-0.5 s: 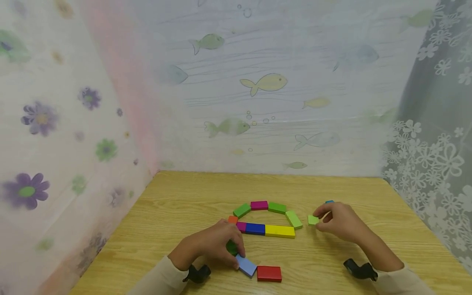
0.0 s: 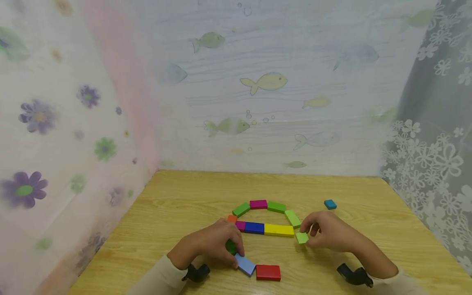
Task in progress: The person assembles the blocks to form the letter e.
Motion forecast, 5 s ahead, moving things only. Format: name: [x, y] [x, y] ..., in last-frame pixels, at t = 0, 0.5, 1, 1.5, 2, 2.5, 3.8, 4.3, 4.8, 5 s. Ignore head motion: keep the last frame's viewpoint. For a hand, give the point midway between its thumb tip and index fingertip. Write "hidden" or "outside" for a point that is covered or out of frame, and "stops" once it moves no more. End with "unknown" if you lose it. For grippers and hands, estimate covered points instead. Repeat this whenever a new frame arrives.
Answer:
small light green square block: [302, 237] [294, 261] [290, 268] [287, 271] [287, 271] [287, 271] [283, 267] stops
right hand: [301, 238] [294, 261] [291, 268] [287, 271] [286, 271] [286, 271] [301, 210] [324, 199] [326, 203] [328, 203]

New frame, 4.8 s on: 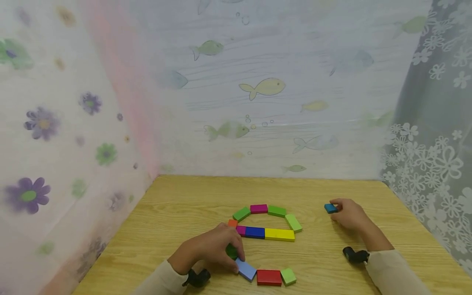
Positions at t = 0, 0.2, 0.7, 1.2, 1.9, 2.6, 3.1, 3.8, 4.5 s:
small teal square block: [330, 208] [330, 208] [330, 208] [328, 209] [326, 216] [319, 230] [311, 244] [303, 258] [298, 263]
right hand: [329, 208] [330, 208] [330, 208] [328, 209] [326, 218] [319, 235] [312, 250] [304, 263] [300, 268]

